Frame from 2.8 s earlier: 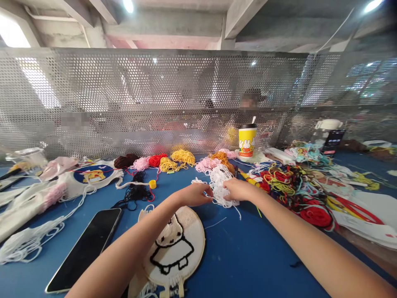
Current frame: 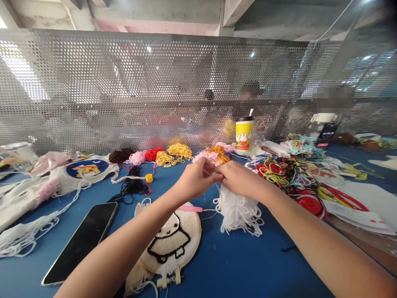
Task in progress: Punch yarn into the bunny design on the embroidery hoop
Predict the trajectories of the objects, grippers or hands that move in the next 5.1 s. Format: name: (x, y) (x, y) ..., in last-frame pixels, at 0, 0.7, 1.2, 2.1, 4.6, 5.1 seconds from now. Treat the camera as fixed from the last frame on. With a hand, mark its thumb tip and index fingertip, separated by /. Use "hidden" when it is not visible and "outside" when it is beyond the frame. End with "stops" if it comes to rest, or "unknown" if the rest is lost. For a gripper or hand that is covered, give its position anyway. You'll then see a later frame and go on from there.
white yarn bundle: (238, 209) (252, 196) (233, 183) (209, 200) (217, 201) (212, 199)
red and yellow scissors: (336, 197) (336, 197) (336, 197) (336, 197) (358, 182) (249, 187)
left hand: (222, 176)/(215, 172) (178, 156)/(176, 154) unknown
right hand: (218, 176)/(217, 183) (230, 177)/(236, 180) (220, 176)/(217, 164) (213, 172)/(205, 161) (363, 179)/(372, 182) (256, 188)/(263, 180)

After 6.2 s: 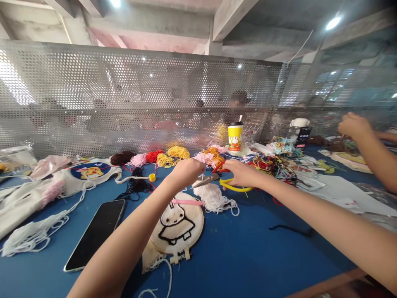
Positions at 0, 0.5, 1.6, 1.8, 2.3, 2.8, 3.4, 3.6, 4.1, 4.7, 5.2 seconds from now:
white yarn bundle: (211, 196) (210, 196) (214, 181) (213, 181) (198, 155) (177, 146) (176, 164) (184, 166) (190, 161) (192, 154) (198, 160)
red and yellow scissors: (220, 176) (216, 175) (231, 172) (224, 172) stops
white yarn strand: hidden hidden (163, 179) (174, 177) (166, 178) stops
left hand: (201, 174)/(200, 171) (198, 173)/(197, 170) (170, 151)/(168, 148) (173, 145)/(174, 145) (184, 159)/(185, 152) (158, 143)/(156, 139) (174, 149)/(174, 149) (169, 156)/(175, 149) (168, 145)/(170, 147) (161, 145)/(159, 147) (168, 151)/(169, 146)
right hand: (223, 185)/(220, 173) (225, 178)/(217, 172) (230, 169)/(229, 164) (214, 174)/(213, 169) (200, 151)/(193, 148) (206, 144)/(201, 143) (181, 162)/(177, 147) (183, 155)/(181, 148) (189, 144)/(186, 145) (205, 153)/(201, 142) (197, 145)/(196, 137)

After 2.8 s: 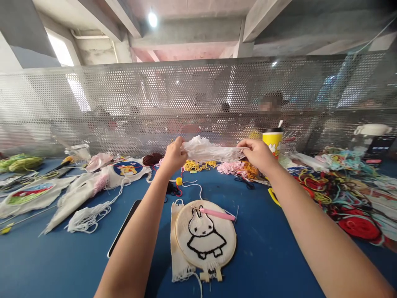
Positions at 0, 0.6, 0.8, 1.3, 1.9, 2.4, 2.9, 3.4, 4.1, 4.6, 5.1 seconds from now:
white yarn bundle: (208, 151) (206, 170) (214, 173) (221, 169) (226, 161) (231, 168) (229, 168) (228, 163) (214, 165) (201, 168) (204, 155)
left hand: (190, 148)/(188, 143) (206, 155)/(205, 154) (200, 161)/(207, 154) (200, 150)/(201, 152) (193, 150)/(191, 152) (202, 157)/(201, 151) (203, 149)/(202, 150) (185, 151)/(186, 147) (202, 150)/(203, 153) (175, 140)/(178, 141) (157, 135)/(160, 136)
right hand: (241, 151)/(235, 150) (213, 169)/(209, 152) (215, 161)/(213, 154) (225, 151)/(219, 151) (242, 162)/(238, 150) (233, 152)/(232, 144) (237, 147)/(232, 143) (238, 143)/(238, 147) (228, 158)/(227, 147) (235, 149)/(240, 149) (269, 135)/(265, 137)

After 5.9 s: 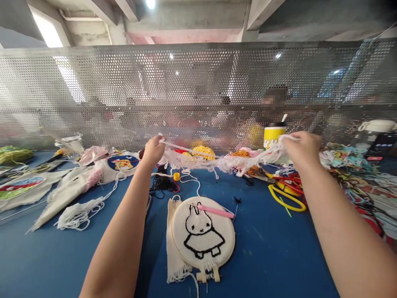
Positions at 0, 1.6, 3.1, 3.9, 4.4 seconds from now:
white yarn bundle: (217, 159) (210, 163) (222, 168) (242, 151) hidden
left hand: (167, 137)/(166, 137) (164, 143)/(164, 145) (204, 154)/(208, 146) (227, 178)/(226, 173) (217, 160)/(216, 162)
right hand: (270, 144)/(277, 143) (338, 128)/(321, 131) (224, 156)/(229, 151) (254, 138)/(259, 133) unknown

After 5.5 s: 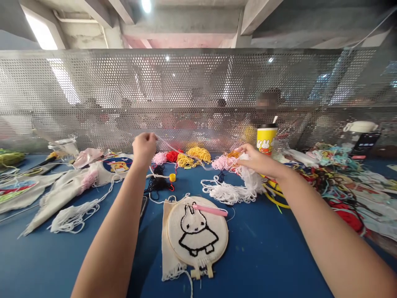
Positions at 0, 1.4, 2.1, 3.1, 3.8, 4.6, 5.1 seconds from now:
white yarn bundle: (242, 182) (230, 181) (233, 182) (226, 186) (223, 188) (230, 192) (230, 189)
left hand: (158, 133)/(158, 132) (211, 160)/(206, 161) (228, 170)/(230, 165) (218, 164)/(220, 166) (205, 156)/(207, 155) (218, 162)/(220, 162) (220, 167)/(222, 171)
right hand: (238, 160)/(237, 155) (244, 143)/(247, 149) (232, 154)/(229, 154) (237, 152)/(235, 152) (226, 173)/(225, 170) (218, 164)/(219, 163) (223, 158)/(220, 156)

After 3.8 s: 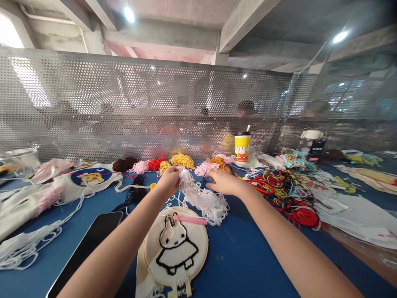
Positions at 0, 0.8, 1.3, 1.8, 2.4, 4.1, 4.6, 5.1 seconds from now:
white yarn bundle: (203, 197) (209, 200) (209, 197) (208, 188) (207, 193) (210, 197) hidden hidden
left hand: (185, 166)/(188, 165) (197, 171)/(199, 171) (198, 176)/(201, 180) (195, 168)/(198, 170) (200, 176)/(196, 178) (180, 166)/(183, 167) (164, 157)/(164, 155) (174, 179)/(174, 176)
right hand: (206, 181)/(205, 179) (197, 173)/(198, 172) (203, 166)/(200, 165) (221, 152)/(215, 152) (204, 175)/(201, 172) (209, 189)/(206, 178) unknown

